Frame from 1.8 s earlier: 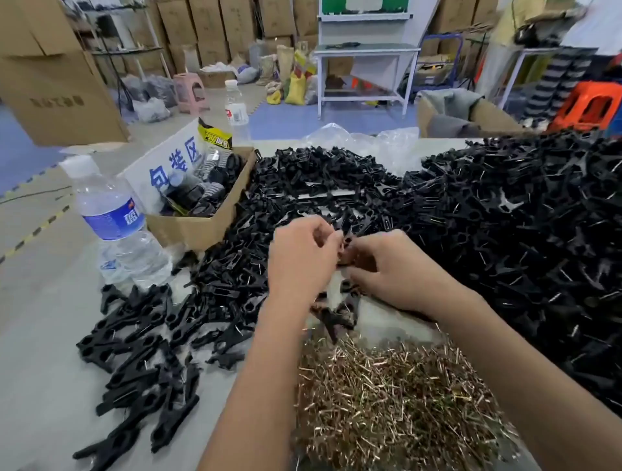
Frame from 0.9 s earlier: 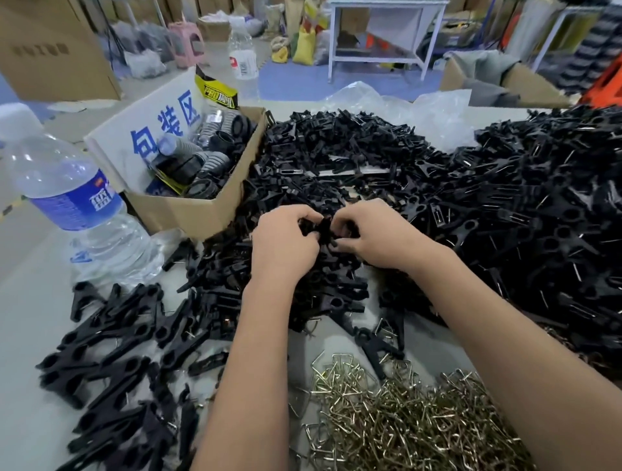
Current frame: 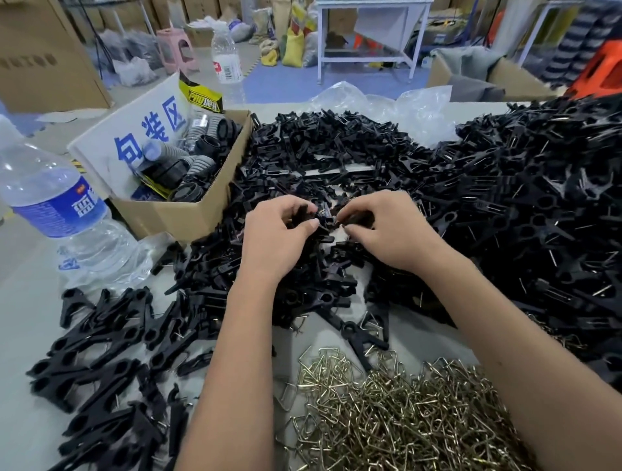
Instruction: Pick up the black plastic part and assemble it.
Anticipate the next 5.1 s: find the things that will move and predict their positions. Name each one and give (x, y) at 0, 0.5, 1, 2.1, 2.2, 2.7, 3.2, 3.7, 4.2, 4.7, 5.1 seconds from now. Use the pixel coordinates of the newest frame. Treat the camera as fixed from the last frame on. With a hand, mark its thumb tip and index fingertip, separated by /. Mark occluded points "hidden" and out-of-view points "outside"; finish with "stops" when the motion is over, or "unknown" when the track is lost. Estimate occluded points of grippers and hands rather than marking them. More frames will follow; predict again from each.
black plastic clamp: hidden (377, 222) (377, 230) (404, 296) (407, 300) (407, 300) (413, 300) (397, 279) (378, 260) (382, 263) (390, 274)
brass wire spring: hidden hidden hidden hidden hidden hidden hidden hidden (392, 348) (394, 342) (432, 279)
left hand: (316, 220)/(318, 207) (336, 204)/(323, 205) (335, 213)/(309, 206) (385, 286)/(399, 270) (389, 291)/(406, 279) (392, 292)/(410, 280) (398, 294)/(411, 284) (394, 290)/(391, 262) (373, 273)/(371, 247) (379, 274)/(377, 248) (384, 291)/(383, 263)
right hand: (346, 225)/(336, 219) (360, 232)/(399, 237) (372, 220)/(368, 212) (422, 312)/(421, 294) (421, 311)/(420, 297) (420, 311)/(419, 298) (419, 312)/(423, 299) (414, 306)/(434, 288) (394, 343)/(402, 343) (401, 335)/(400, 334) (437, 284)/(434, 270)

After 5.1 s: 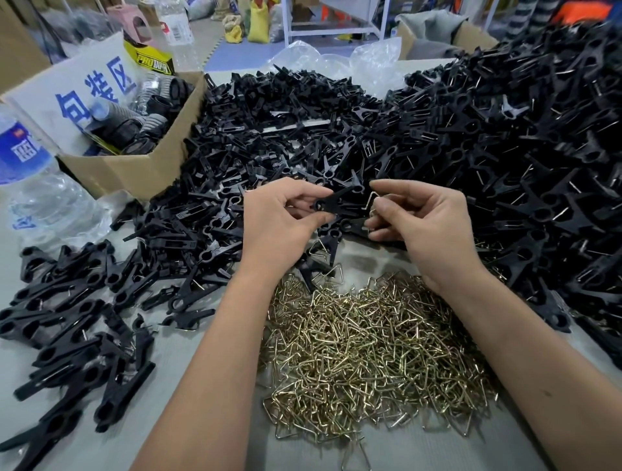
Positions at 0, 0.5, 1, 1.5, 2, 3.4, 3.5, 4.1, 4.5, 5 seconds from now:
black plastic clamp: (336, 203) (357, 215) (359, 215) (355, 211) (354, 215) (374, 195) (396, 159) hidden hidden hidden
brass wire spring: (371, 201) (372, 205) (371, 215) (368, 212) (367, 210) hidden hidden hidden hidden hidden
left hand: (332, 220)/(329, 193) (352, 232)/(348, 208) (357, 229)/(352, 208) (354, 231)/(348, 205) (342, 235)/(331, 204) (341, 212)/(328, 196) (324, 191)/(308, 180) (252, 127)/(240, 115) (260, 103)/(233, 81) (269, 120)/(249, 105)
right hand: (376, 205)/(372, 192) (374, 203)/(379, 208) (371, 207)/(376, 212) (372, 200)/(370, 210) (376, 209)/(347, 199) (389, 191)/(366, 181) (403, 151)/(386, 142) (284, 127)/(284, 123) (264, 122)/(241, 76) (266, 130)/(261, 107)

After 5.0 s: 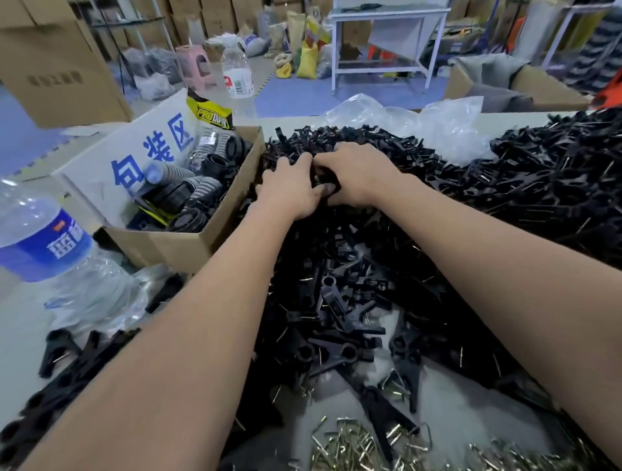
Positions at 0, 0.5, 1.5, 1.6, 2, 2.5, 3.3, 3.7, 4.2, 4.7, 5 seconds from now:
black plastic clamp: hidden hidden (439, 278) (479, 305) (468, 339) (445, 328) (448, 350) (445, 347) (441, 357) stops
black plastic clamp half: hidden hidden (349, 249) (387, 276) (404, 324) (415, 327) (430, 341) (427, 335) (430, 352) (427, 348) (426, 347)
left hand: (329, 186)/(307, 168) (345, 215)/(347, 214) (363, 260)/(358, 262) (404, 293)/(399, 280) (418, 336)/(414, 308) (408, 331)/(427, 293) (421, 344)/(437, 305) (423, 346)/(432, 303) (438, 356)/(438, 303) (416, 339)/(425, 323) (425, 351)/(427, 307)
right hand: (326, 198)/(322, 172) (347, 251)/(354, 215) (439, 280)/(442, 272) (449, 302)/(456, 296) (471, 346)/(471, 317) (464, 348)/(458, 325) (458, 353)/(457, 342) (452, 356)/(457, 347) (457, 360)/(436, 345) (455, 355)/(446, 343) (454, 360)/(442, 346)

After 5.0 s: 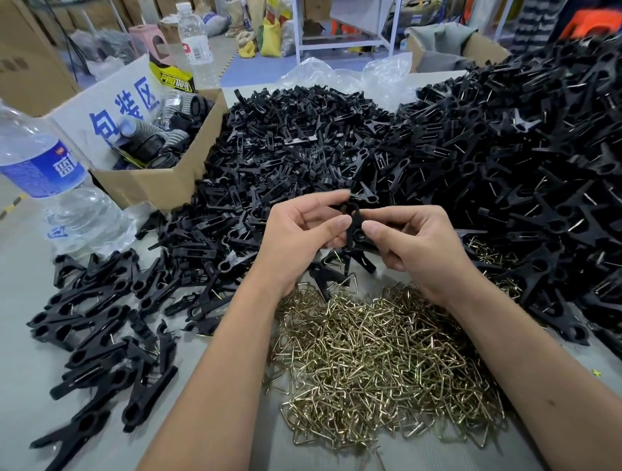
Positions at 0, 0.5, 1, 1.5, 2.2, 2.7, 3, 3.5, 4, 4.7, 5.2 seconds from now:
black plastic clamp: (355, 225) (344, 226) (351, 225) (348, 227) (365, 210) (371, 202) (371, 206) (360, 203) (357, 208) (356, 215) (324, 193)
left hand: (346, 223)/(347, 195) (335, 227)/(335, 206) (339, 223)/(333, 199) (338, 226)/(334, 205) (334, 232)/(328, 210) (335, 212)/(330, 216) (361, 212)/(367, 218) (358, 228)/(348, 187) (362, 227)/(348, 194) (349, 217)/(349, 192) (316, 203)/(305, 187)
right hand: (366, 227)/(357, 217) (356, 227)/(352, 216) (361, 230)/(357, 215) (355, 233)/(354, 218) (374, 221)/(375, 208) (372, 217)/(372, 204) (375, 216)/(376, 204) (366, 223)/(368, 206) (370, 219)/(367, 215) (367, 226)/(363, 224) (344, 289)/(344, 278)

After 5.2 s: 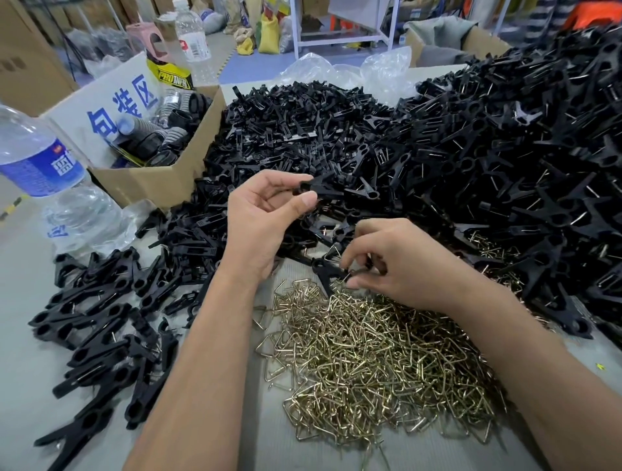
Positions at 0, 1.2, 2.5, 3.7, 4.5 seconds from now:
black plastic clamp: (325, 188) (359, 217) (361, 216) hidden hidden
brass wire spring: (345, 279) (375, 218) (373, 210) hidden hidden
left hand: (316, 199)/(305, 183) (349, 230)/(349, 203) (338, 233)/(332, 212) (290, 153)/(294, 148) (319, 160)/(307, 176)
right hand: (346, 285)/(345, 274) (372, 211)/(407, 201) (383, 211)/(362, 198) (310, 182)/(311, 163) (344, 186)/(361, 187)

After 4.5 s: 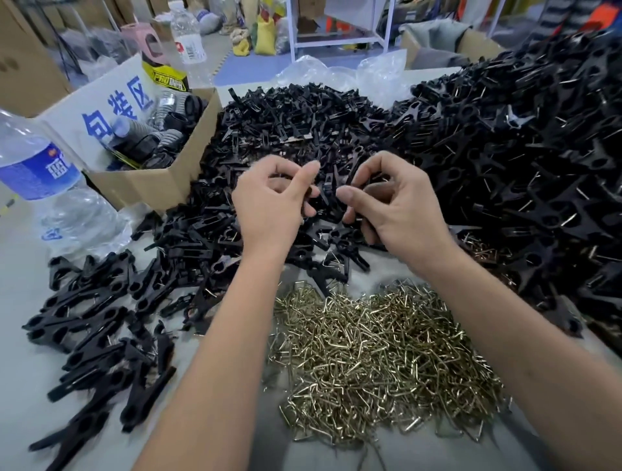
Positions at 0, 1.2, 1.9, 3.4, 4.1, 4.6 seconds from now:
black plastic clamp: (340, 192) (360, 214) (354, 230) (342, 223) (344, 221) (352, 221)
left hand: (315, 163)/(303, 179) (349, 224)/(351, 200) (351, 229)/(347, 200) (339, 244)/(327, 219) (343, 244)/(332, 216) (340, 237)/(341, 213)
right hand: (340, 189)/(357, 190) (371, 228)/(372, 205) (366, 233)/(356, 215) (361, 224)/(365, 223) (359, 222)/(350, 220) (380, 220)/(345, 203)

